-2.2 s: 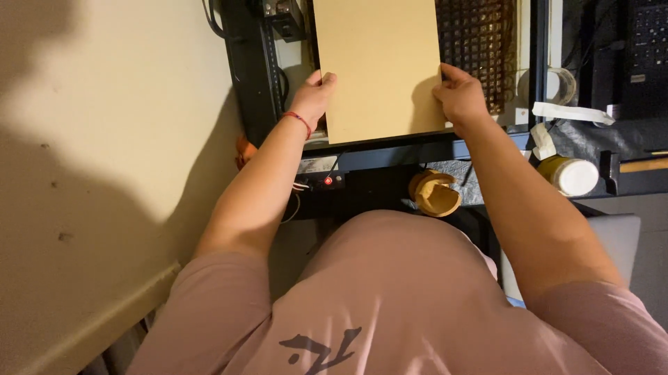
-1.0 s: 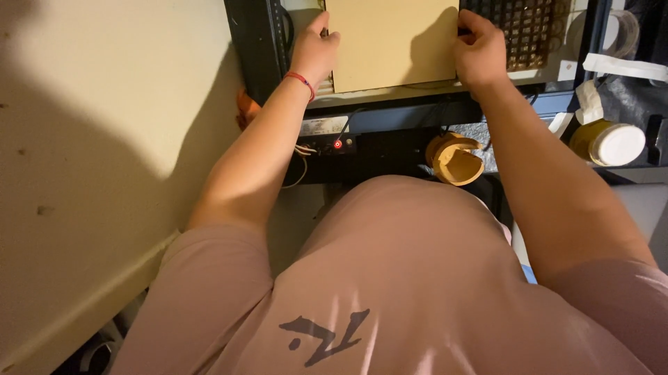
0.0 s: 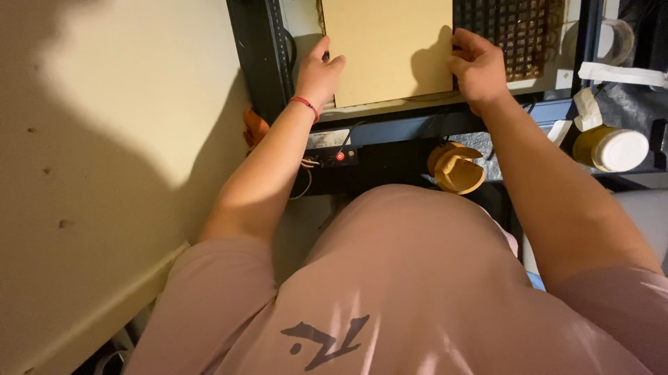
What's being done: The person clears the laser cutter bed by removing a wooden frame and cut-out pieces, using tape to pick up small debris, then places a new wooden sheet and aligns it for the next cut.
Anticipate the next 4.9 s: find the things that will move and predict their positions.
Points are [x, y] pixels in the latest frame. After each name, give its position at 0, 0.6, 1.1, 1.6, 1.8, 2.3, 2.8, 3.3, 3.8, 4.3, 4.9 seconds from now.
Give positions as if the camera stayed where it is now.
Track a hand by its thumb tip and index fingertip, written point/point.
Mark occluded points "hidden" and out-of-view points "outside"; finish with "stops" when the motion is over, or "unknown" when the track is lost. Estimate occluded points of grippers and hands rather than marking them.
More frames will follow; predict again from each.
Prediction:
light wooden sheet: [389, 42] [389, 43] [396, 42] [425, 43] [425, 43] [425, 43] [396, 62] [389, 52] [389, 45] [390, 44] [390, 40]
left hand: [340, 58]/[325, 37] [342, 57]/[328, 38] outside outside outside [339, 76]/[335, 76] [339, 80]/[338, 75] [332, 76]/[333, 73] [333, 76]/[331, 72] [348, 81]/[343, 48] [351, 91]/[352, 49]
right hand: [450, 58]/[454, 33] [453, 57]/[450, 36] [464, 53]/[458, 33] [546, 80]/[537, 67] [604, 131]/[590, 128] [590, 159]/[576, 151] [456, 96]/[456, 85] [458, 91]/[450, 89] [456, 88]/[450, 86] [459, 92]/[454, 94] [457, 90]/[456, 96]

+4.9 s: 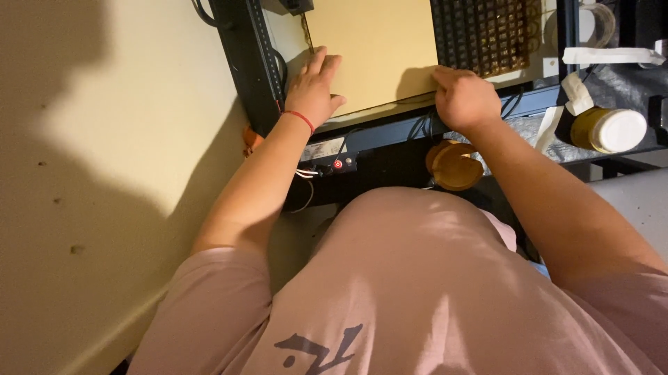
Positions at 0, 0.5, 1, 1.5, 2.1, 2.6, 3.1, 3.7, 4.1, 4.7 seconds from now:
left hand: [342, 99]/[339, 59] [342, 99]/[338, 61] [343, 100]/[338, 59] [337, 121]/[331, 61] [336, 117]/[333, 63] [325, 116]/[330, 59] [328, 116]/[331, 59] [338, 112]/[333, 62] [336, 98]/[332, 65] [328, 95]/[330, 64]
right hand: [445, 87]/[445, 93] [445, 86]/[445, 90] [442, 86]/[442, 86] [442, 88]/[444, 87] [440, 87]/[439, 79] [441, 89]/[442, 84] [438, 87]/[436, 77] [443, 87]/[444, 88] [442, 88]/[445, 87] [446, 87]/[449, 93]

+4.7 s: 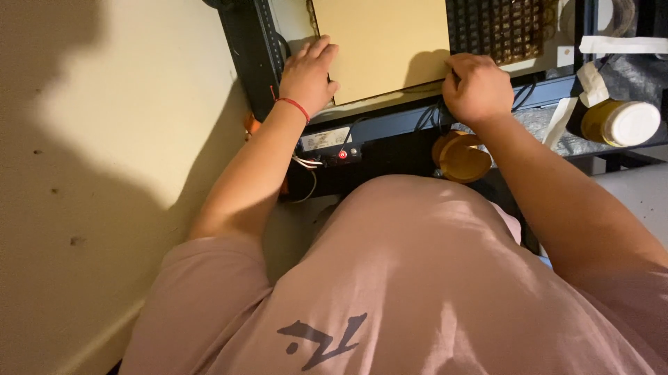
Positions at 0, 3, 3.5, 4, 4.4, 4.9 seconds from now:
long masking tape strip: [625, 45] [340, 111] [344, 106] [341, 110] [328, 116] [334, 115]
right hand: [456, 76]/[458, 82] [370, 107]/[375, 111] [361, 98]/[378, 81] [374, 104]/[379, 91] [356, 109]/[364, 105] [348, 107]/[363, 102]

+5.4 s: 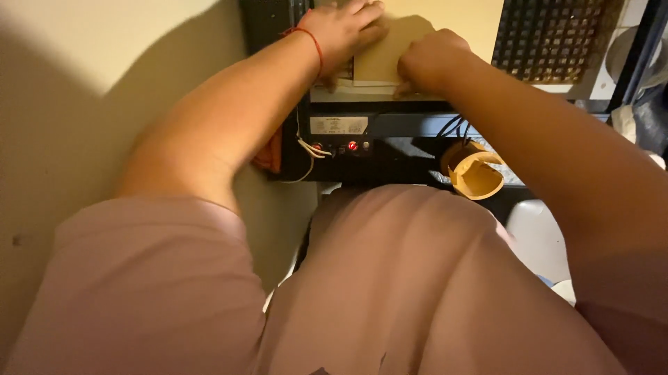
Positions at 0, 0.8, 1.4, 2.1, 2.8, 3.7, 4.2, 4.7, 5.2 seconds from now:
long masking tape strip: [373, 90] [375, 92] [404, 86] stops
short crumpled masking tape strip: [623, 121] [623, 121] [623, 121] [631, 128] outside [588, 92] hidden hidden hidden
left hand: [320, 93]/[383, 31] [332, 98]/[384, 29] [461, 87]/[479, 74] [470, 56]/[489, 50] [473, 57]/[490, 46] [472, 29]/[483, 3] [461, 27]/outside [462, 24]/outside [455, 25]/outside

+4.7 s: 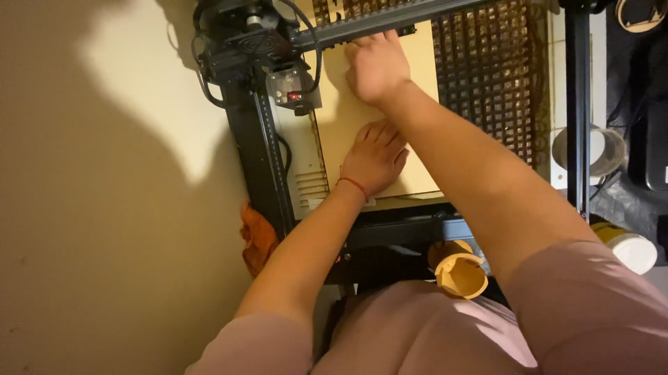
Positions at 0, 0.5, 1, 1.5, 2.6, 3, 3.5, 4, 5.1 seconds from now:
short crumpled masking tape strip: hidden hidden hidden hidden outside [663, 223] hidden hidden [448, 173]
yellow jar with white lid: [626, 250] [626, 250] [626, 250] [626, 250] [626, 250] [626, 252] [659, 224] [377, 75] [378, 73]
left hand: [403, 149]/[408, 131] [399, 150]/[407, 128] [400, 149]/[407, 126] [403, 148]/[402, 129] [373, 141]/[368, 114] [370, 150]/[374, 126] [373, 159]/[376, 130] [354, 155]/[373, 132] [397, 92]/[364, 53]
right hand: [353, 69]/[354, 63] [335, 57]/[349, 59] [346, 58]/[356, 65] [362, 84]/[365, 78] [656, 166]/outside [621, 261]/outside [606, 237]/outside [372, 87]/[379, 58] [457, 180]/[460, 157]

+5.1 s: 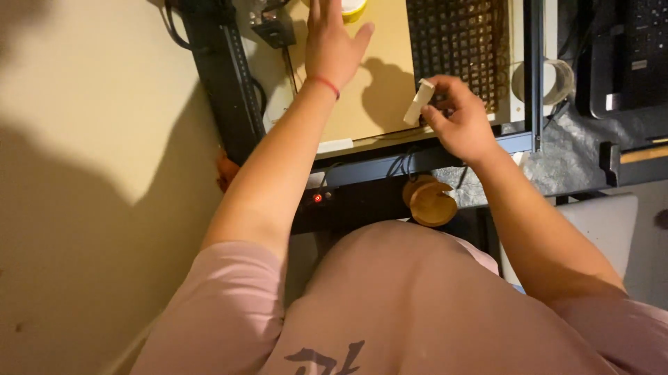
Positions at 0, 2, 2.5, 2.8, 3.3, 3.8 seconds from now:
short crumpled masking tape strip: [420, 102] hidden hidden hidden [470, 152] [424, 161]
left hand: [370, 25]/outside [357, 82]/[349, 54] [356, 84]/[347, 54] [357, 73]/[346, 53] [295, 101]/[316, 92] [304, 126]/[311, 105]
right hand: [429, 108]/[430, 85] outside unknown

